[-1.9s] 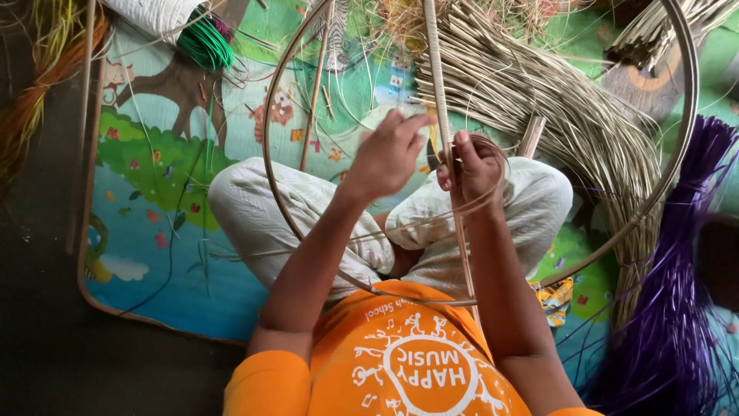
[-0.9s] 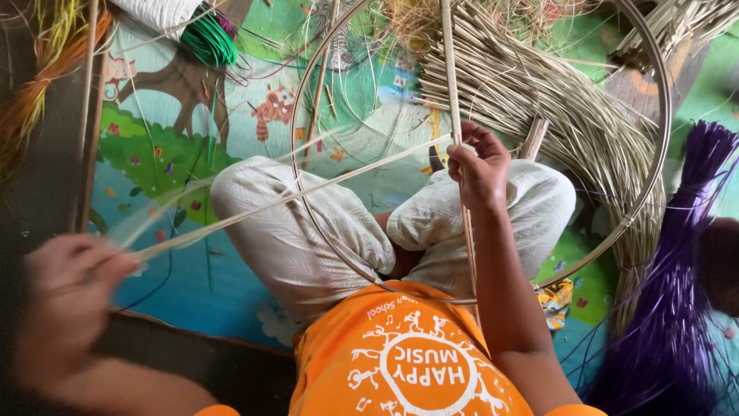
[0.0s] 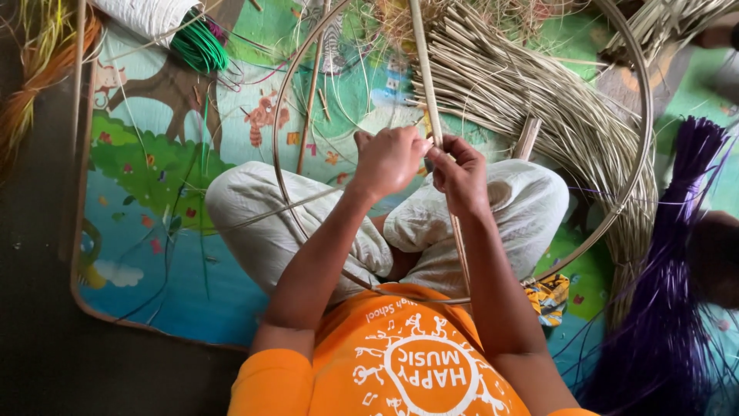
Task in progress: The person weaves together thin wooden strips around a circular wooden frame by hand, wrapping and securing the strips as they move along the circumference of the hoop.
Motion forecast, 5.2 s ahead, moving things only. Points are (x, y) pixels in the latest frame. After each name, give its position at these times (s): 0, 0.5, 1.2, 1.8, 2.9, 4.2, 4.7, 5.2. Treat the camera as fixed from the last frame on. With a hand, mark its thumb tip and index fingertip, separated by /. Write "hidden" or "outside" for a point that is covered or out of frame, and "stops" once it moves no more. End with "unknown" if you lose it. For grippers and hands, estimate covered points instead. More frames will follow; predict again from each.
round wooden hoop frame with crossbar: (432, 106) (438, 104) (424, 100) (449, 92) (441, 84) (437, 87) (430, 94) (432, 94)
thin pale binding strip: (318, 195) (467, 244) (460, 220) (475, 181) (432, 118) (323, 165) (328, 170) (474, 211)
left hand: (423, 145)/(416, 155) (429, 191)/(431, 190) (427, 133)/(421, 137) (448, 108)/(439, 124) (433, 110)/(429, 125) (438, 124)/(431, 133) (417, 158)/(417, 159) (412, 151)/(412, 148)
right hand: (430, 148)/(433, 140) (459, 137)/(453, 146) (440, 159)/(446, 137) (454, 135)/(477, 113) (444, 119)/(454, 96) (443, 131)/(441, 121) (433, 138)/(448, 126) (453, 121)/(447, 131)

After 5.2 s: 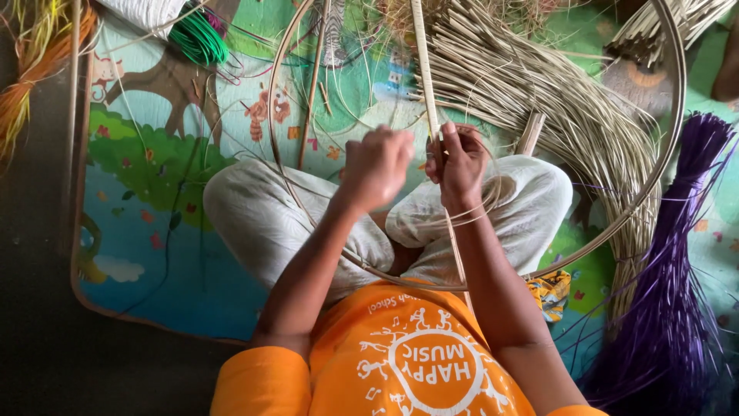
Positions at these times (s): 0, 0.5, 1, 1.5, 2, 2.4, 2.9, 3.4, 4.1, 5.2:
round wooden hoop frame with crossbar: (428, 95) (425, 94) (417, 98) (408, 106) (412, 105) (401, 100) (396, 100) (398, 101) (386, 99) (409, 103)
thin pale binding strip: (471, 214) (462, 200) (372, 170) (341, 185) (258, 206) (284, 225) (306, 221) (435, 189) (455, 211) (371, 178)
left hand: (409, 153)/(409, 150) (431, 136)/(423, 140) (316, 203)/(313, 205) (246, 243)/(243, 239) (64, 254)/(36, 251) (400, 137)/(391, 152) (395, 145)/(396, 153) (430, 218)/(423, 216) (403, 157)/(393, 160) unknown
right hand: (450, 123)/(444, 133) (437, 131)/(441, 134) (416, 149)/(438, 122) (414, 146)/(431, 125) (417, 142)/(421, 142) (411, 137)/(410, 137) (408, 155)/(417, 145) (417, 148)/(419, 151) (416, 152)/(414, 149) (414, 151)/(416, 139)

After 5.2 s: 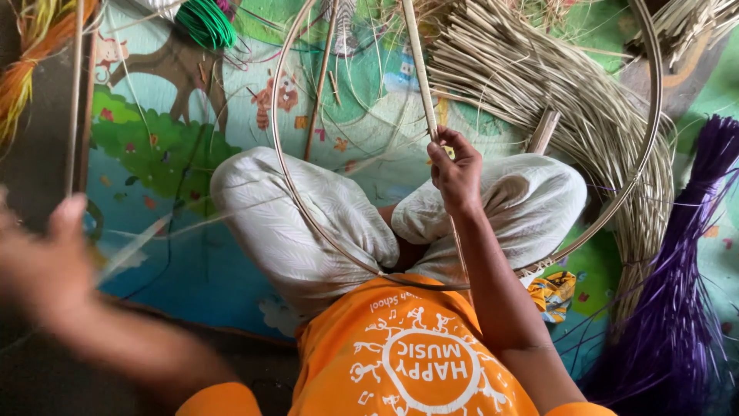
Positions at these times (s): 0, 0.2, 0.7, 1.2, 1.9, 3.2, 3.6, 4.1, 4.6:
thin pale binding strip: (385, 170) (369, 163) (402, 152) (472, 206) (467, 197) (318, 194) (317, 212) (497, 205) (426, 184)
right hand: (429, 144)/(431, 131) (431, 144)/(431, 134) (420, 149)/(438, 133) (446, 134)/(438, 145) (435, 147)/(435, 145) (430, 152)/(433, 143) (426, 152)/(441, 143) (443, 138)/(438, 152) (430, 157)/(450, 136)

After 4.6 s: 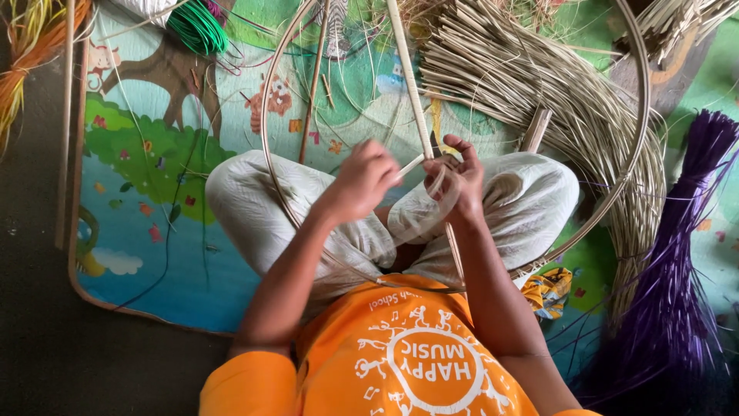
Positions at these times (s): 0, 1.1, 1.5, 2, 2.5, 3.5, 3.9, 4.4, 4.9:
round wooden hoop frame with crossbar: (415, 95) (430, 90) (419, 92) (424, 94) (472, 77) (449, 62) (403, 43) (401, 47) (395, 40)
thin pale binding strip: (421, 191) (292, 199) (283, 202) (279, 197) (292, 194) (274, 203) (264, 205) (255, 211) (261, 205)
left hand: (400, 179)/(389, 184) (435, 140)/(440, 137) (432, 138)/(429, 146) (434, 130)/(427, 139) (479, 95)/(467, 110) (453, 91)/(440, 101) (405, 56)/(395, 68) (402, 50)/(385, 67) (398, 54)/(387, 65)
right hand: (425, 164)/(445, 142) (435, 152)/(438, 145) (500, 166)/(510, 150) (523, 264)/(531, 262) (505, 266)/(495, 272) (472, 252)/(467, 271) (451, 220)/(450, 241) (443, 223)/(443, 240) (436, 215)/(436, 233)

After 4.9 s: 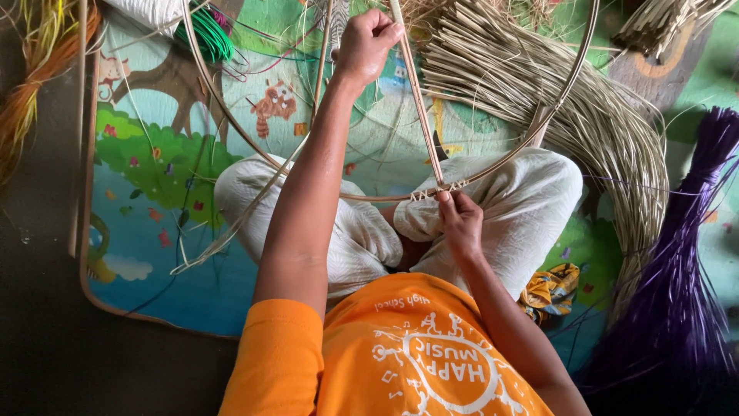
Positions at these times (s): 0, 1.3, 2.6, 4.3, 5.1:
round wooden hoop frame with crossbar: (397, 14) (394, 18) (388, 19) (414, 30) (424, 55)
thin pale binding strip: (268, 185) (274, 199) (282, 197) outside (403, 142)
left hand: (401, 29)/(390, 40) (397, 33)/(384, 50) (387, 34)/(387, 47) outside/(313, 14) (361, 220)/(356, 227)
right hand: (442, 191)/(443, 209) (447, 193)/(444, 214) (443, 193)/(437, 213) (472, 220)/(465, 238) (519, 250)/(586, 237)

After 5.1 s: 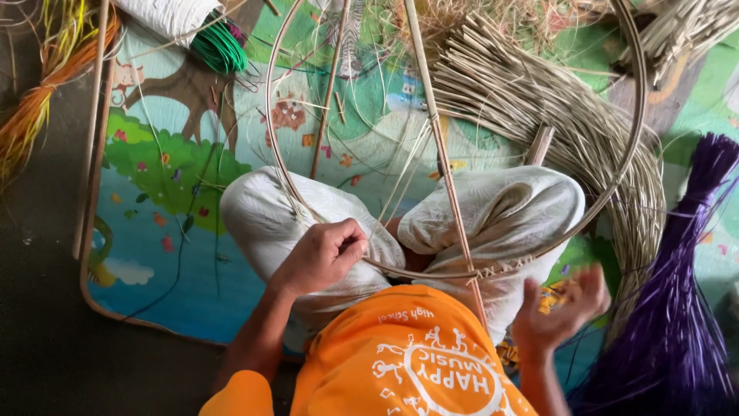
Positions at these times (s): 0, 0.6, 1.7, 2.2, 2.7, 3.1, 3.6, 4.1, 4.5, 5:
thin pale binding strip: (404, 168) (320, 185) (345, 176) (428, 133) (426, 136) (397, 156) (426, 136) stops
left hand: (362, 242)/(356, 249) (204, 257)/(207, 253) (430, 129)/(438, 129) (431, 134)/(434, 132) (432, 135)/(430, 130) (432, 127)/(427, 128) (429, 134)/(432, 138) (426, 135)/(427, 134) (427, 130)/(427, 131) (428, 136)/(428, 143)
right hand: (515, 275)/(581, 264) (442, 140)/(451, 105) (444, 136)/(456, 122) (442, 137)/(448, 122) (439, 138)/(442, 126) (439, 139)/(439, 129) stops

